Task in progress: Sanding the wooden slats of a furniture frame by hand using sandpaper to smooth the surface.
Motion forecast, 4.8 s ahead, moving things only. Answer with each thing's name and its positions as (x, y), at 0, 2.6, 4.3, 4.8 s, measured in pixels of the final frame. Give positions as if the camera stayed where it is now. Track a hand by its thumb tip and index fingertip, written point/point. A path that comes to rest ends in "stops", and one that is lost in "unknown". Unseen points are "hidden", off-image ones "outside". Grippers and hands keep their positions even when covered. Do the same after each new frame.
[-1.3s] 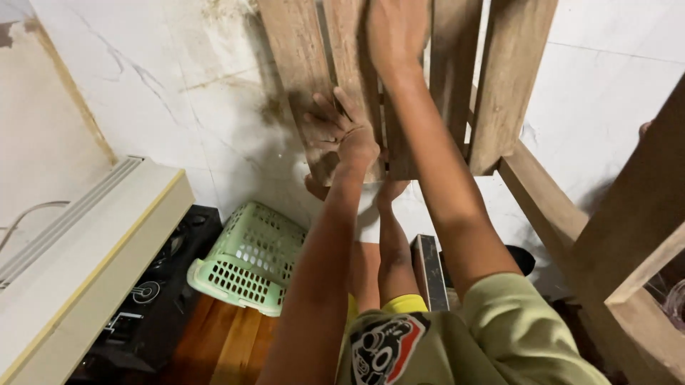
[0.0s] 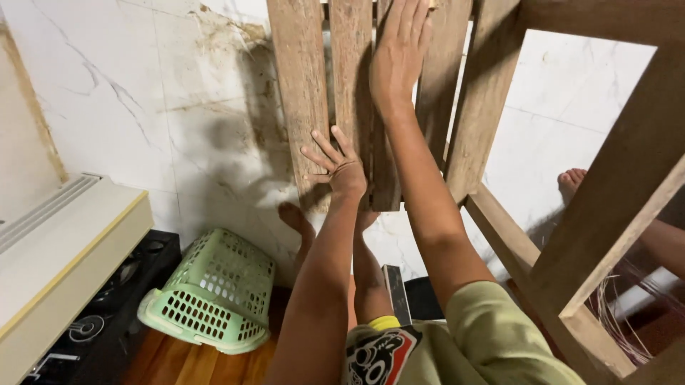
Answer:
small piece of sandpaper: (424, 4) hidden hidden (408, 23)
left hand: (328, 166)/(333, 130) (347, 182)/(333, 132) (366, 177)/(332, 130) (368, 179)/(331, 132)
right hand: (409, 45)/outside (393, 70)/(380, 31) unknown

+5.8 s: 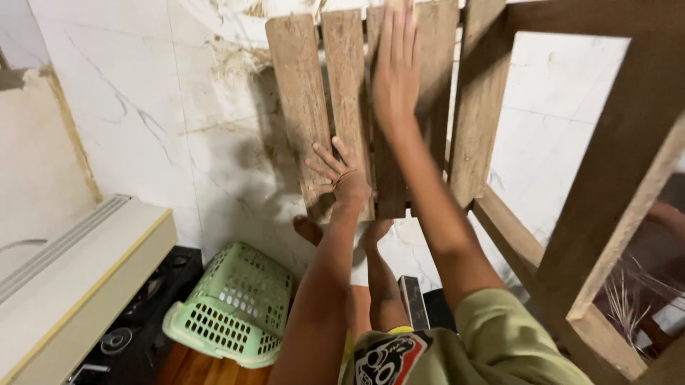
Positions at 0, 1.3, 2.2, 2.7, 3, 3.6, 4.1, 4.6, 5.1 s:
small piece of sandpaper: (398, 5) hidden hidden hidden hidden (398, 108) (397, 133) (397, 156) (400, 178)
left hand: (359, 183)/(331, 141) (366, 172)/(331, 142) (352, 164)/(332, 136) (356, 181)/(331, 138) (340, 153)/(333, 140) (348, 175)/(329, 137) (340, 173)/(327, 137) (364, 165)/(328, 142) (368, 188)/(331, 141)
right hand: (403, 67)/(388, 20) (394, 98)/(385, 65) (365, 109)/(370, 80) unknown

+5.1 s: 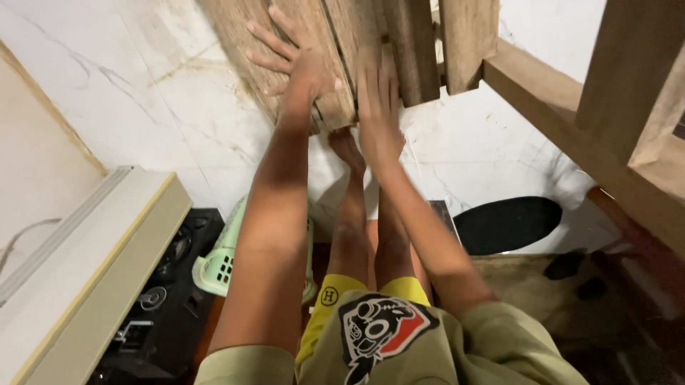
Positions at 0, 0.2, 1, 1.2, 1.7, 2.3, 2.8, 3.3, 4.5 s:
small piece of sandpaper: (375, 50) (363, 61) (368, 92) (359, 70) (370, 79) (373, 82) (368, 55) (372, 5) hidden
left hand: (341, 81)/(269, 14) (357, 54)/(257, 26) (332, 84)/(266, 17) (343, 73)/(269, 17) (340, 82)/(268, 19) (341, 81)/(275, 15) (346, 84)/(273, 24) (333, 85)/(272, 23) (336, 81)/(275, 13)
right hand: (371, 103)/(361, 68) (365, 105)/(356, 72) (359, 132)/(358, 97) (352, 135)/(355, 82) (383, 128)/(358, 84) (375, 117)/(366, 90) (371, 93)/(361, 67) (364, 52)/(361, 18) (402, 11)/outside

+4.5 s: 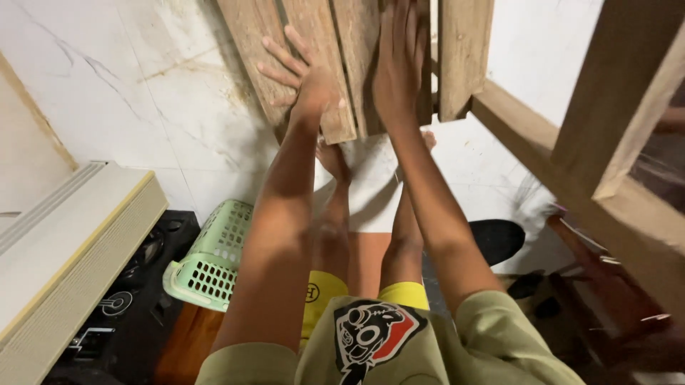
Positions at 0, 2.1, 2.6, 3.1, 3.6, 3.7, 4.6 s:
left hand: (333, 100)/(283, 33) (329, 109)/(320, 94) (299, 105)/(261, 69) (298, 87)/(261, 51) (324, 92)/(279, 45) (326, 93)/(279, 43) (344, 98)/(285, 41)
right hand: (399, 47)/(391, 2) outside outside unknown

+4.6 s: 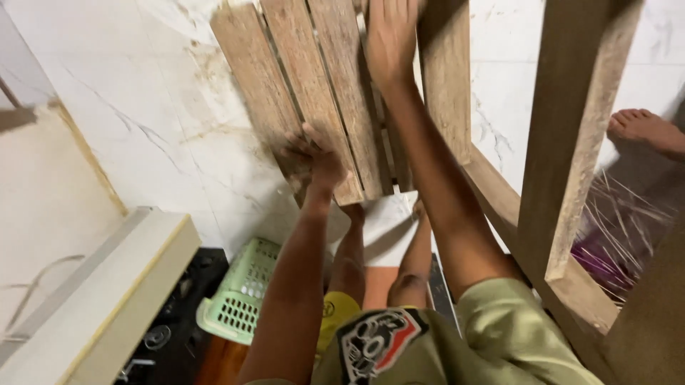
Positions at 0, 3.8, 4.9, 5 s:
left hand: (355, 168)/(305, 133) (332, 143)/(297, 128) (334, 156)/(326, 148) (333, 152)/(330, 142)

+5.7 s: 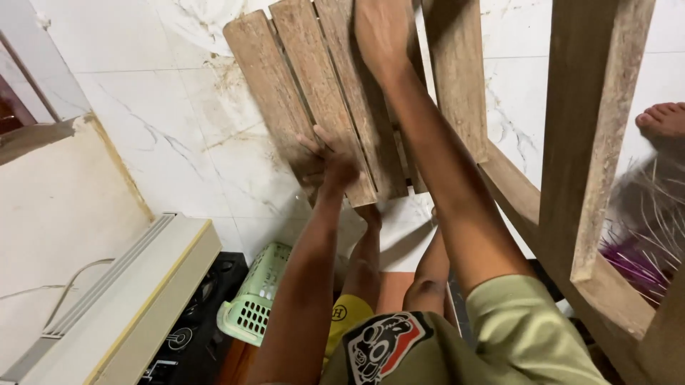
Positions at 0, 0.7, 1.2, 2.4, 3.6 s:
small piece of sandpaper: (407, 53) (424, 107) hidden hidden (429, 171)
left hand: (343, 149)/(335, 136) (336, 149)/(316, 132) (331, 137)/(313, 128) (361, 147)/(306, 130) (324, 160)/(319, 132)
right hand: outside/(366, 14) (409, 142)/(412, 100) (402, 164)/(410, 137) (437, 189)/(420, 178) (420, 195)/(428, 170)

